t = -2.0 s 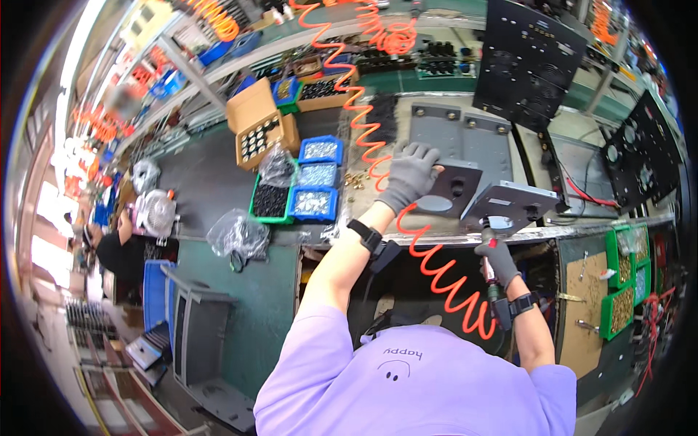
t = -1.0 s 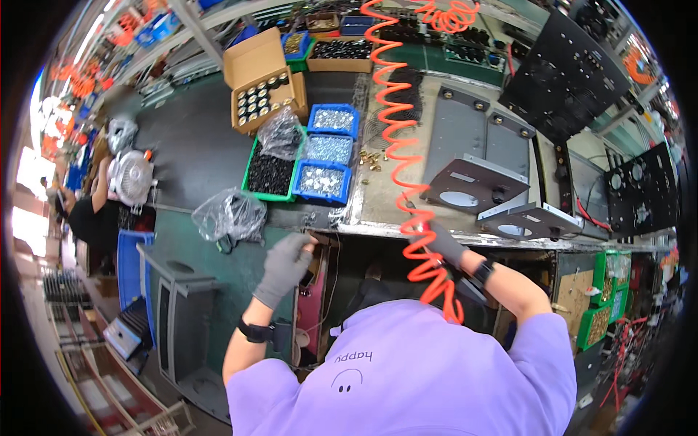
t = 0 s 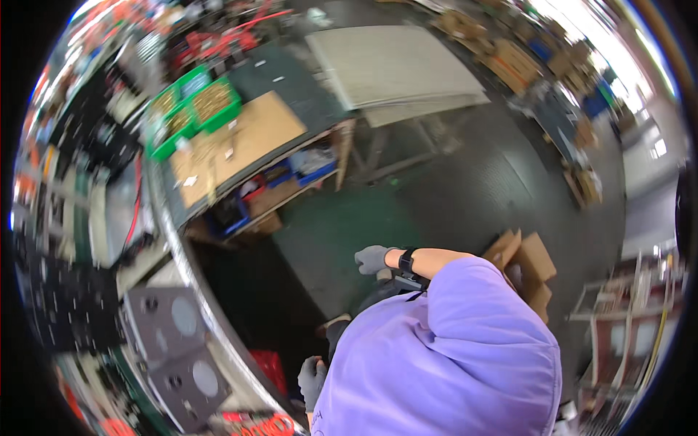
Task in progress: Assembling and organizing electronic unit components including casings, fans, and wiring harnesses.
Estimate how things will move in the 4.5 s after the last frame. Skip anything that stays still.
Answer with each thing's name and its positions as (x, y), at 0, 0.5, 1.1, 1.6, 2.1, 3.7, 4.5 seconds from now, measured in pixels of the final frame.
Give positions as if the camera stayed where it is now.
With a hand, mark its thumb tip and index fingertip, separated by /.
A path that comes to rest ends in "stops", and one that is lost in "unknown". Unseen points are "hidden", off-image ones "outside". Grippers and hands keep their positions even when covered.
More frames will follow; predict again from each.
left hand: (321, 363)/(319, 360) (366, 262)/(360, 261) (390, 173)/(386, 180) (455, 131)/(449, 137) (496, 116)/(489, 121) (543, 72)/(541, 75) (533, 78)/(531, 81)
right hand: (364, 271)/(362, 267) (453, 267)/(453, 268) (472, 260)/(469, 265) (519, 234)/(518, 236) (557, 169)/(555, 172) (562, 109)/(560, 112) (556, 98)/(554, 100)

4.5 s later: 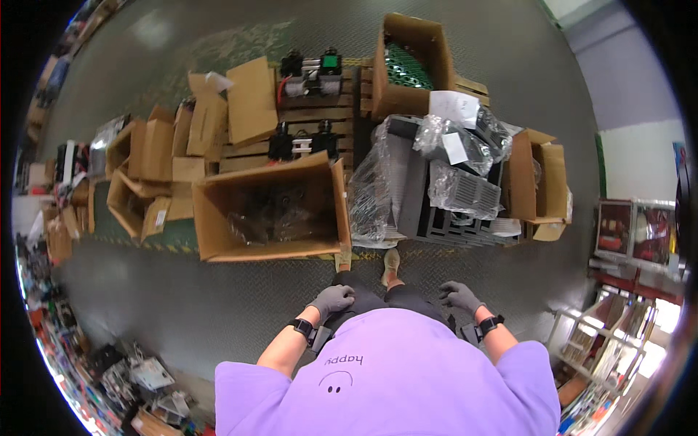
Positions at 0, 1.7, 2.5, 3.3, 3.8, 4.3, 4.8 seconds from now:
left hand: (353, 298)/(352, 291) (425, 293)/(415, 291) (590, 260)/(585, 257) (587, 181)/(584, 183) (578, 171)/(576, 172) (567, 109)/(564, 108) (542, 76)/(539, 76)
right hand: (445, 297)/(441, 288) (528, 343)/(524, 340) (590, 285)/(588, 284) (590, 227)/(588, 227) (595, 110)/(594, 110) (578, 86)/(576, 87) (504, 8)/(500, 7)

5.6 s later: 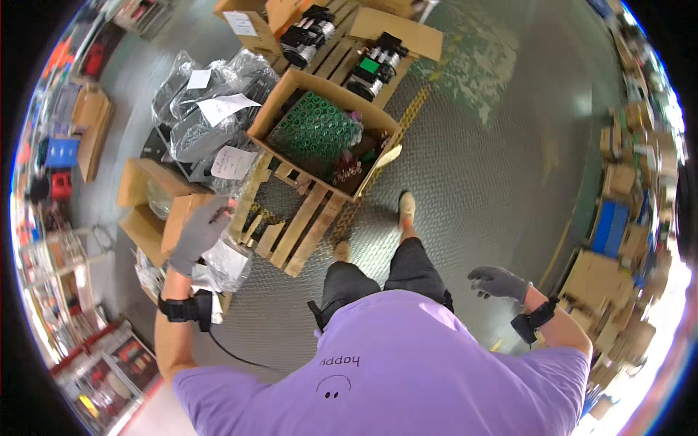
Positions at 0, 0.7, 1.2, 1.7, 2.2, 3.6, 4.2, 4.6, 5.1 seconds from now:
clear plastic tray of green rings: (314, 131) (314, 131) (316, 132) (321, 136) (326, 141) (331, 136) (297, 224) (291, 250) (293, 244)
left hand: (225, 215)/(230, 204) (301, 186)/(304, 182) (340, 152)/(341, 153) (338, 159)/(337, 151) (338, 164)/(339, 154) (322, 173)/(320, 170) (289, 265)/(288, 257) (280, 278)/(280, 273) (286, 264)/(285, 261)
right hand: (478, 283)/(474, 281) (351, 65)/(350, 62) (309, 108)/(300, 101) (299, 120)/(292, 111) (316, 124)/(304, 120) (359, 106)/(356, 98) (324, 204)/(320, 189) (313, 236)/(312, 224) (308, 231)/(304, 221)

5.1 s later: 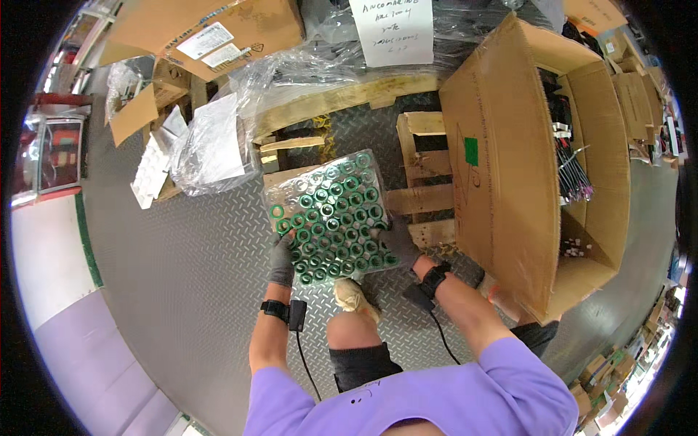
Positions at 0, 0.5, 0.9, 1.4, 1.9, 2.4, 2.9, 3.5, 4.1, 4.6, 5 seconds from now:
clear plastic tray of green rings: (330, 221) (327, 221) (342, 211) stops
short tied bundle of black and red wires: (569, 169) (569, 169) (569, 169) (569, 169) (561, 160) (572, 199) (406, 240) (351, 218) stops
bunch of wire harnesses with white connectors: (562, 167) (562, 167) (562, 167) (562, 167) (562, 167) (562, 167) (562, 167) (570, 141) (557, 144) (535, 156) (540, 171)
left hand: (293, 232)/(294, 226) (286, 239)/(280, 233) (388, 279)/(390, 271) (538, 261)/(538, 254) (548, 238)/(542, 232) (568, 229)/(535, 214) (424, 275)/(393, 248) (418, 212)/(397, 192) (511, 192)/(489, 182) (472, 169)/(468, 166) (483, 198)/(469, 194)
right hand: (372, 230)/(376, 209) (373, 248)/(380, 226) (451, 348)/(438, 326) (576, 222)/(574, 209) (541, 176)/(576, 153) (569, 242)/(568, 217) (544, 187)/(548, 169) (543, 176)/(556, 163) (532, 174)/(534, 163) (517, 183)/(516, 167) (527, 210)/(521, 196)

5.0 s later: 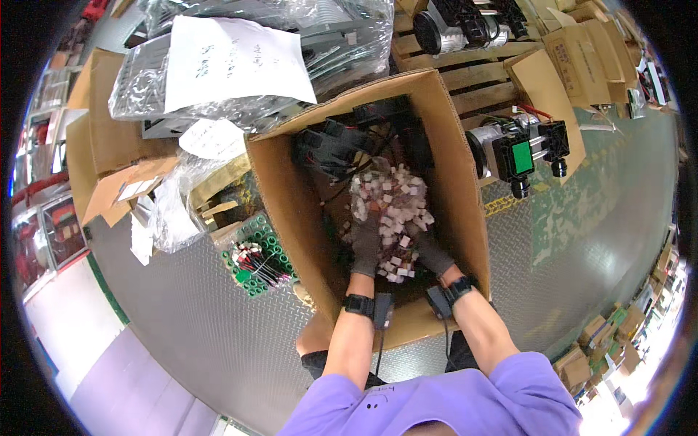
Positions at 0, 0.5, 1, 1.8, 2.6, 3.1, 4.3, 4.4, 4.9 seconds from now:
bunch of wire harnesses with white connectors: (389, 213) (455, 272) (258, 393) (224, 287) (244, 259) (244, 260) (239, 267) stops
long black cable bundle with green tag: (405, 281) (402, 300) (270, 363) (274, 276) (288, 298) (270, 329) (253, 271) stops
left hand: (376, 221)/(368, 216) (452, 270)/(438, 242) (301, 395)/(281, 363) (225, 294)/(235, 282) (266, 277)/(247, 265) (263, 275)/(245, 266) (299, 338)/(305, 329) (333, 383)/(340, 375) (352, 374)/(357, 368)
right hand: (406, 235)/(406, 220) (497, 290)/(491, 262) (408, 369)/(402, 343) (238, 297)/(239, 281) (294, 307)/(302, 284) (294, 352)/(304, 336) (404, 211)/(410, 189) (399, 215)/(399, 192) (370, 235)/(363, 226)

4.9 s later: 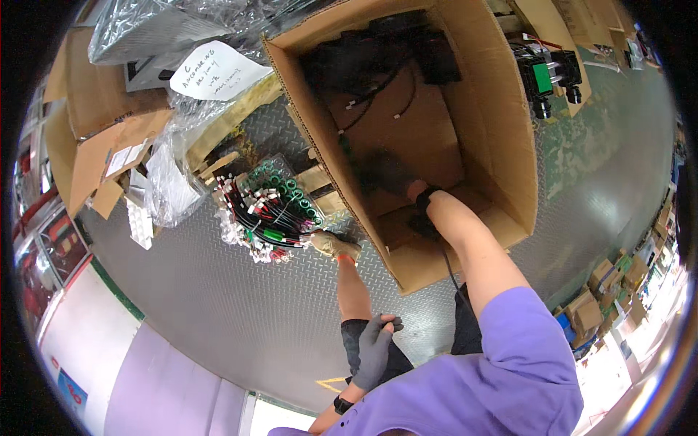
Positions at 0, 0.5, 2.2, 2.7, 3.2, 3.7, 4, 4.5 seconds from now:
handful of green rings: (360, 172) (355, 158) (375, 177) (371, 270) (361, 276) (348, 277) stops
left hand: (390, 326)/(393, 319) (386, 316)/(391, 310) (342, 274)/(353, 254) (352, 247)/(367, 229) (344, 264)/(353, 247) (327, 264)/(346, 254) (329, 266)/(346, 253) (335, 264)/(349, 255)
right hand: (378, 172)/(368, 164) (367, 148)/(366, 145) (376, 189)/(378, 175) (393, 293)/(363, 268) (393, 257)/(375, 245) (358, 165)/(354, 153) (359, 169)/(354, 158) (370, 192)/(364, 178)

